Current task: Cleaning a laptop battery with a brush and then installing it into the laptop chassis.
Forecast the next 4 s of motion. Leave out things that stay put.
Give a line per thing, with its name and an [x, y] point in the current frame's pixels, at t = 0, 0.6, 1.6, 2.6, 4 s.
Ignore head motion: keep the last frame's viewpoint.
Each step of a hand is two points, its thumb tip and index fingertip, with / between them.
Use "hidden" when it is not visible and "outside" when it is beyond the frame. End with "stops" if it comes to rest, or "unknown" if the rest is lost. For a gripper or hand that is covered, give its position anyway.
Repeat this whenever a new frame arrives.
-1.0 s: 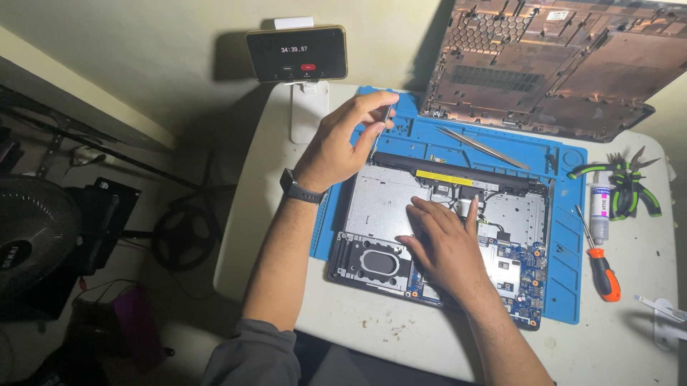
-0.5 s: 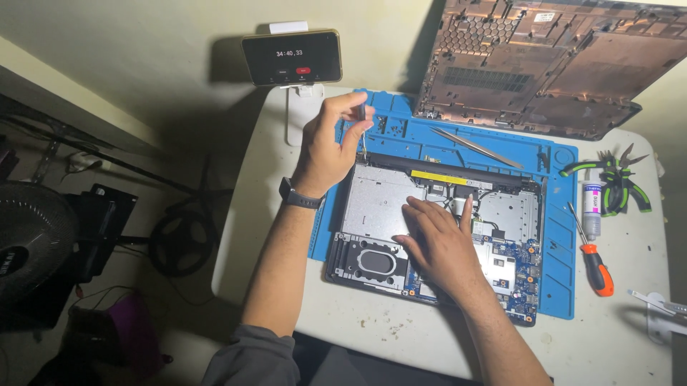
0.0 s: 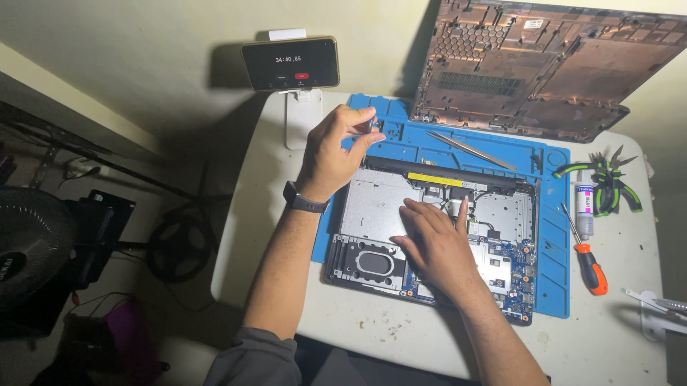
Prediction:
left hand: [378, 133]/[371, 112] [368, 124]/[372, 99] [379, 131]/[375, 100] [373, 134]/[362, 104] [366, 124]/[356, 101]

